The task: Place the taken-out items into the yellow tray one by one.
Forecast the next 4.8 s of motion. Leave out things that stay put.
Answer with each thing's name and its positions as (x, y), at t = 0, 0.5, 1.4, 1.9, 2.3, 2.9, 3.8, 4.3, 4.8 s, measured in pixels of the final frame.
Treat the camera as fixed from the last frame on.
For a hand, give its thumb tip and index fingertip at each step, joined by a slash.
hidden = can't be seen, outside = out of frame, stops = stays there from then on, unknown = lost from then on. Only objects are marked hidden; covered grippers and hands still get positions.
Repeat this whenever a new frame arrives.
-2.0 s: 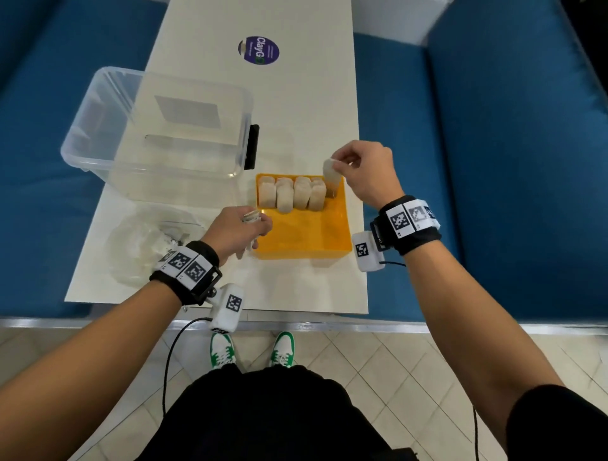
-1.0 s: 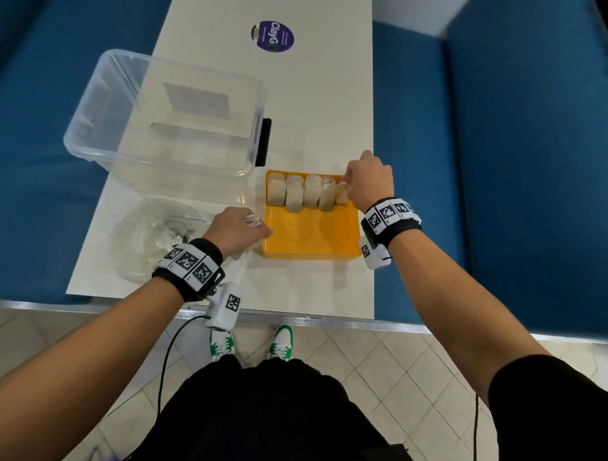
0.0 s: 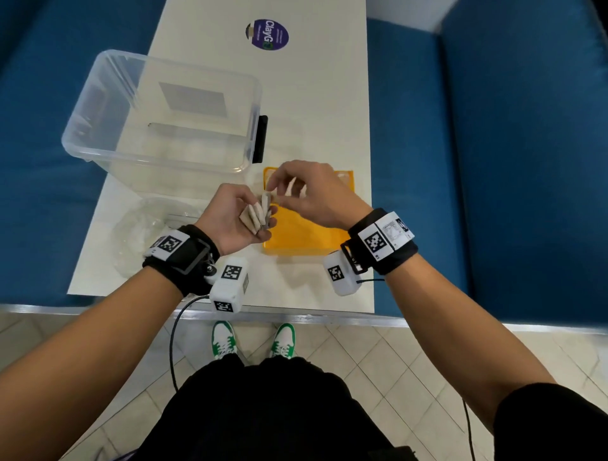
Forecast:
bunch of white sachets: (256, 215) (246, 220) (253, 228) (249, 225) (249, 224) (252, 224) (246, 216) (250, 212) (234, 232)
white sachet: (266, 202) (279, 188) (341, 191) (339, 196) (337, 192) hidden hidden hidden hidden
white sachet: hidden hidden hidden hidden hidden hidden (261, 211) (269, 201) (266, 202)
left hand: (258, 207)/(272, 203) (260, 203)/(270, 203) (275, 206)/(271, 209) (269, 203)/(266, 205) (268, 201)/(266, 204) (270, 204)/(267, 208) (256, 198)/(262, 201) (257, 205)/(262, 189) (255, 202)/(257, 207)
right hand: (280, 199)/(274, 190) (285, 181)/(292, 180) (349, 179)/(343, 181) (341, 177)/(339, 179) (345, 175)/(341, 178) (315, 185)/(316, 174) (310, 167)/(314, 168) (267, 186)/(281, 193) (269, 191)/(274, 194)

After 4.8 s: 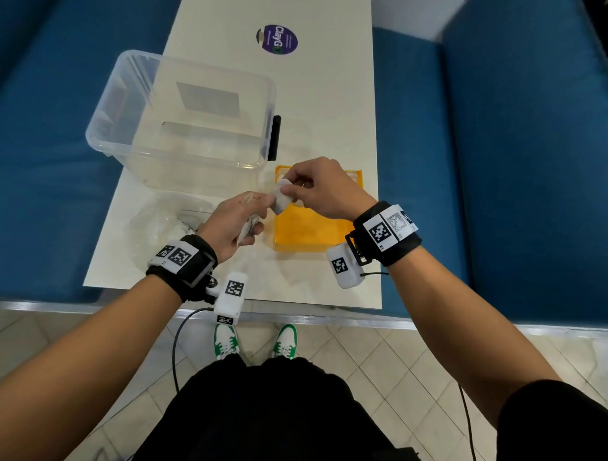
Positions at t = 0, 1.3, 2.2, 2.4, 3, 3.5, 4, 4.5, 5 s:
bunch of white sachets: (249, 226) (218, 228) (235, 227) (239, 231) (236, 229) (235, 224) stops
white sachet: hidden hidden (257, 208) (262, 200) (305, 183) (303, 197) (300, 198) (298, 200) (299, 194)
left hand: (271, 197)/(271, 202) (217, 222)/(237, 220) (249, 198)/(256, 212) (260, 211)/(261, 214) (247, 232)/(257, 215) (248, 232)/(253, 214) (249, 228)/(253, 210) stops
right hand: (285, 186)/(289, 190) (292, 179)/(288, 178) (264, 195)/(259, 194) (266, 189)/(266, 183) (313, 169)/(306, 170) (312, 184)/(303, 186) (309, 182)/(301, 183) (296, 208)/(303, 181) (296, 199)/(304, 174)

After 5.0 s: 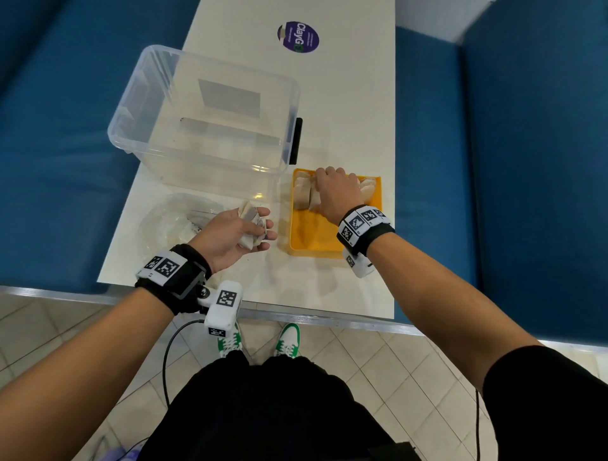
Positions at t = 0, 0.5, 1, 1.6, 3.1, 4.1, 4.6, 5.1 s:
bunch of white sachets: (252, 226) (251, 226) (254, 224) (265, 226) (259, 223) (261, 241) (259, 242) (263, 232)
white sachet: hidden hidden hidden hidden (289, 205) (291, 210) (290, 207) (323, 186)
left hand: (264, 232)/(269, 213) (263, 231)/(268, 213) (270, 225)/(273, 212) (287, 216)/(282, 215) (282, 211)/(283, 205) (287, 211)/(284, 205) (291, 214)/(288, 210) (278, 221)/(283, 210)
right hand: (313, 203)/(321, 178) (315, 203)/(326, 179) (319, 202)/(326, 174) (289, 204)/(295, 201) (302, 196)/(303, 199) (299, 194)/(300, 198) (299, 194)/(302, 192) (332, 176)/(331, 176)

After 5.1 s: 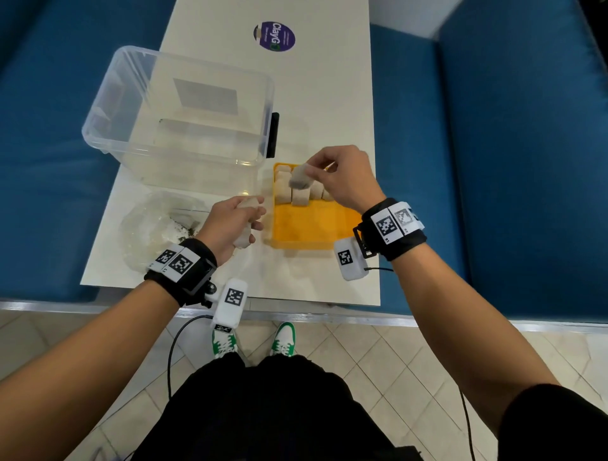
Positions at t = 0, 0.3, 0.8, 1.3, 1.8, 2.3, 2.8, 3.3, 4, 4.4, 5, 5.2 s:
bunch of white sachets: (245, 225) (247, 227) (237, 219) (239, 222) (257, 229) (255, 239) (254, 225) (245, 225) (252, 223) (267, 223) (258, 234) (260, 236)
white sachet: (301, 177) (323, 192) stops
white sachet: hidden hidden hidden hidden (279, 203) (318, 173) (337, 200) (333, 194) stops
white sachet: hidden hidden hidden hidden hidden hidden hidden hidden hidden (273, 211) (282, 198) (289, 195)
left hand: (259, 213)/(264, 202) (258, 208)/(262, 208) (250, 207)/(256, 206) (251, 202)/(258, 206) (275, 191)/(282, 204) (276, 215)/(279, 209) (262, 209)/(269, 207) (254, 216)/(265, 209) (258, 224)/(264, 203) (282, 215)/(285, 198) (279, 207)/(280, 210) (281, 210)/(284, 212)
right hand: (309, 165)/(308, 166) (327, 181)/(324, 182) (327, 184)/(320, 185) (331, 179)/(323, 174) (280, 186)/(284, 192) (322, 159)/(321, 162) (339, 192)/(336, 193) (342, 179)/(338, 180) (345, 171)/(340, 172) (282, 184)/(284, 182) (286, 186)/(288, 185) (295, 179)/(295, 181)

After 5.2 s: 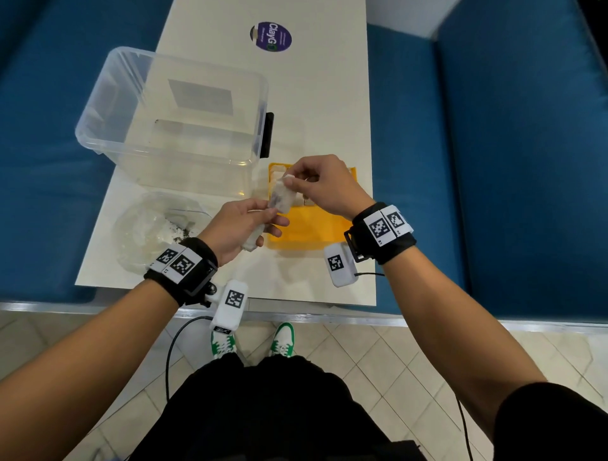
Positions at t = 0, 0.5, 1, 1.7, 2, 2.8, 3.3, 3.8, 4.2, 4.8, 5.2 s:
white sachet: (282, 195) (342, 187) (343, 193) (344, 192) hidden hidden hidden hidden hidden hidden hidden
white sachet: hidden (250, 238) (245, 237) (246, 235) (257, 226) (263, 203) (263, 196) (293, 178) (283, 201) (282, 200) (280, 198)
left hand: (275, 210)/(278, 212) (269, 217)/(275, 215) (263, 215)/(268, 212) (252, 229)/(267, 210) (259, 229)/(270, 208) (260, 211)/(270, 209) (260, 209)/(268, 213) (259, 220)/(261, 221) (274, 214)/(264, 202) (272, 226)/(268, 201) (266, 223)/(264, 200)
right hand: (288, 179)/(289, 181) (345, 178)/(346, 180) (346, 178)/(347, 175) (353, 177)/(349, 171) (326, 168)/(322, 168) (272, 188)/(271, 192) (273, 186)/(274, 187) (297, 170)/(295, 172) (285, 193)/(283, 196) (283, 186)/(280, 185) (283, 182)/(282, 182)

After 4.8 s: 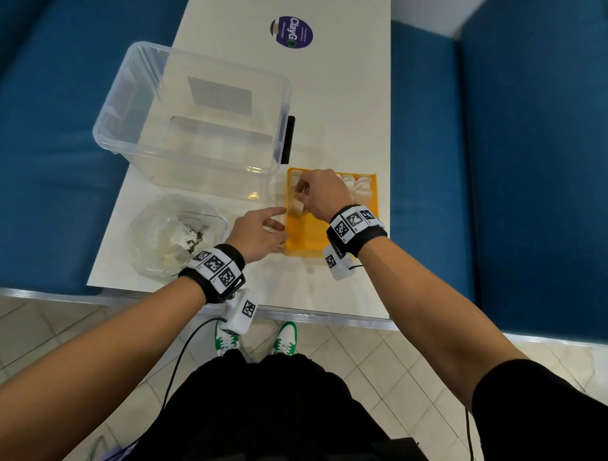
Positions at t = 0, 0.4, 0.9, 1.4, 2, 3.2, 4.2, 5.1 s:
white sachet: (297, 205) (296, 203) (295, 199) (294, 202) hidden (283, 197) stops
left hand: (288, 234)/(285, 208) (282, 230)/(281, 206) (281, 230)/(280, 205) (280, 230)/(280, 209) (225, 208)/(235, 221) (97, 368)/(100, 373) (93, 373)/(98, 376) (95, 364)/(100, 368)
right hand: (300, 192)/(298, 191) (300, 188)/(300, 188) (305, 186)/(302, 186) (294, 207)/(296, 207) (269, 205)/(278, 212) (168, 278)/(156, 253) (187, 249)/(168, 244) (177, 261)/(180, 232)

